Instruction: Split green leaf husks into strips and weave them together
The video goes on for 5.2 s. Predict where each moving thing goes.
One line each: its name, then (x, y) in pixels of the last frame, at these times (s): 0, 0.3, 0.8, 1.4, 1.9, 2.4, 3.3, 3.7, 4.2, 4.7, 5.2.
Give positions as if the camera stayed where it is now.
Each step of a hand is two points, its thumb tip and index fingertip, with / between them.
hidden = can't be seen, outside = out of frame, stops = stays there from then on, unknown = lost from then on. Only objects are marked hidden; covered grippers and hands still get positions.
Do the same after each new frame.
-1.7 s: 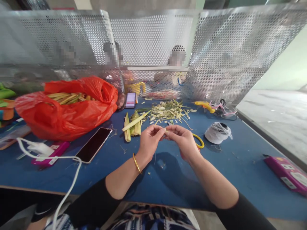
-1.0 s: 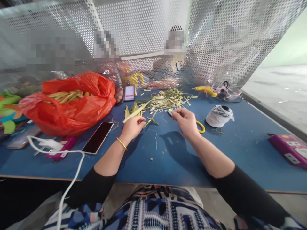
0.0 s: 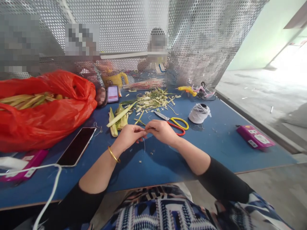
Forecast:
red and yellow scissors: (175, 124) (175, 124) (165, 128) (164, 141) (164, 141) (164, 141) (164, 141) (160, 142) (190, 161) (179, 146) (185, 140)
white thread spool in wrapper: (199, 114) (199, 114) (199, 114) (199, 114) (199, 114) (199, 114) (194, 110) (196, 109) stops
small folded leaf piece: (145, 130) (143, 126) (141, 123) (146, 127) (149, 128) (153, 132) (145, 126) (145, 126) (145, 127) (145, 127) (136, 119)
length of white thread: (144, 141) (143, 138) (142, 140) (160, 122) (156, 131) (159, 132) (162, 121) (160, 123) (156, 125) (155, 126) (140, 140)
left hand: (149, 133)/(147, 135) (146, 128)/(144, 131) (146, 123)/(142, 128) (152, 127)/(147, 132) (153, 129)/(152, 133) (154, 134)/(154, 137) (145, 128)/(144, 131) (144, 128)/(145, 130) (145, 128)/(145, 130) (146, 128)/(146, 131) (138, 120)/(137, 124)
right hand: (148, 130)/(144, 133) (165, 126)/(163, 123) (179, 135)/(178, 133) (184, 119)/(181, 120) (164, 133)/(165, 136) (149, 160)/(151, 154) (191, 108)/(192, 99) (174, 146)/(167, 136) (194, 154)/(183, 149) (171, 136)/(175, 139) (186, 136)/(184, 131)

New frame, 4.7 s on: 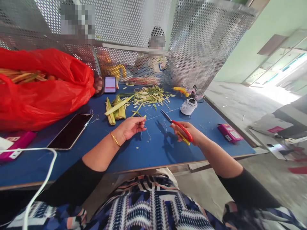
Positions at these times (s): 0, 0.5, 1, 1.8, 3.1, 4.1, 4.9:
red and yellow scissors: (178, 128) (181, 129) (185, 128) stops
cross-shaped woven leaf strips: (137, 111) (137, 111) (137, 111) (137, 111) (137, 111) (137, 111) (143, 105)
small folded leaf piece: (145, 117) (139, 108) (136, 101) (141, 109) (148, 115) (151, 112) (153, 109)
length of white thread: (154, 117) (141, 127) (142, 120) (147, 114) (144, 122) (142, 123) (141, 129)
left hand: (145, 118)/(145, 120) (140, 109)/(140, 112) (139, 101)/(136, 104) (142, 110)/(141, 113) (148, 117)/(148, 119) (140, 112)/(141, 115) (142, 101)/(144, 111)
right hand: (168, 125)/(171, 130) (179, 128)/(178, 124) (145, 108)/(142, 105) (154, 115)/(154, 117) (149, 114)/(149, 117) (151, 109)/(154, 114) (155, 107)/(157, 110)

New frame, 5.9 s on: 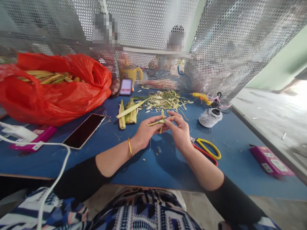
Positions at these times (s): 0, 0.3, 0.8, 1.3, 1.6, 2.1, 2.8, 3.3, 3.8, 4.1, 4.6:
cross-shaped woven leaf strips: (162, 121) (162, 121) (160, 121) (161, 122) (162, 127) (163, 125) (163, 126) (163, 126) (162, 127) stops
left hand: (167, 124)/(166, 118) (167, 123)/(166, 119) (162, 120)/(163, 120) (164, 124)/(165, 124) (165, 127)/(165, 129) (164, 125)/(163, 127) (165, 125)/(161, 125) (165, 124)/(161, 125) (164, 125)/(160, 125) (163, 124)/(158, 124) (163, 127)/(161, 126)
right hand: (166, 120)/(166, 123) (164, 121)/(165, 124) (166, 121)/(164, 121) (163, 124)/(161, 128) (162, 125)/(163, 127) (166, 123)/(169, 121) (165, 122)/(169, 121) (165, 121)/(170, 120) (163, 122)/(169, 120) (164, 123)/(164, 118) (165, 125)/(162, 129)

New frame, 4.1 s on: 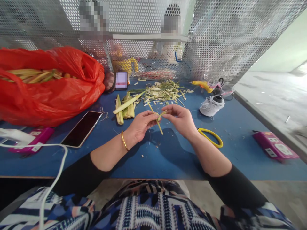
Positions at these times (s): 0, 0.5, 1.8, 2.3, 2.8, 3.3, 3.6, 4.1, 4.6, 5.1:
length of white thread: (150, 136) (150, 136) (150, 136) (150, 136) (150, 136) (150, 135) (150, 136) (150, 135) (164, 123) (163, 118)
left hand: (161, 117)/(156, 117) (162, 119)/(159, 119) (161, 119)/(160, 123) (160, 121)/(159, 124) (162, 120)/(160, 123) (158, 116)/(157, 119) (158, 116)/(157, 120) (158, 116)/(159, 119) (163, 118)/(162, 119) (160, 114)/(158, 117)
right hand: (162, 115)/(162, 110) (164, 118)/(161, 121) (162, 117)/(160, 121) (161, 119)/(162, 122) (163, 118)/(163, 121) (190, 110)/(186, 111) (182, 117)/(178, 117) (182, 114)/(180, 116) (164, 120)/(167, 120) (166, 118)/(168, 121)

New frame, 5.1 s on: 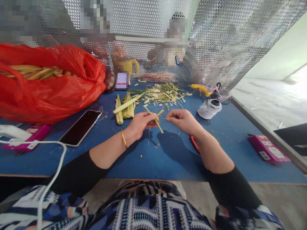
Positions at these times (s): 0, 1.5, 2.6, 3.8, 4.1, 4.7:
cross-shaped woven leaf strips: (156, 118) (164, 121) (156, 115) (160, 120) stops
length of white thread: (162, 119) (151, 136) (150, 132) (150, 136) stops
left hand: (160, 115)/(157, 118) (163, 122)/(162, 123) (155, 115)/(155, 116) (157, 122)/(157, 125) (161, 121)/(160, 122) (155, 121)/(155, 123)
right hand: (165, 119)/(167, 122) (160, 117)/(164, 122) (159, 121)/(161, 126) (164, 117)/(165, 122) (161, 118)/(165, 121) (161, 119)/(162, 123)

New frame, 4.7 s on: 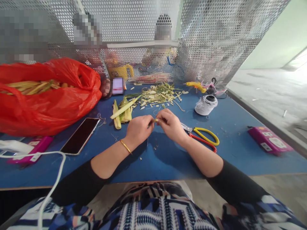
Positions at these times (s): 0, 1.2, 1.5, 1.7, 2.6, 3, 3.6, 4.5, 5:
cross-shaped woven leaf strips: (154, 121) (154, 136) (154, 136) (154, 136) (154, 136) (154, 136) (154, 136) (154, 136) (153, 132)
length of white thread: (148, 139) (153, 127) (153, 128) (153, 128) (155, 127) (155, 120) (156, 126) stops
left hand: (151, 122)/(152, 125) (151, 125)/(150, 129) (152, 124)/(152, 127) (156, 123)/(152, 127) (159, 133)/(156, 130) (160, 130)/(155, 130) (160, 128)/(154, 128) (155, 129)/(153, 128) (151, 125)/(154, 125)
right hand: (157, 120)/(158, 124) (157, 128)/(157, 130) (156, 129)/(158, 132) (156, 129)/(159, 132) (153, 127)/(157, 130) (158, 120)/(156, 118) (158, 129)/(157, 130) (158, 128)/(153, 124) (156, 127)/(153, 128)

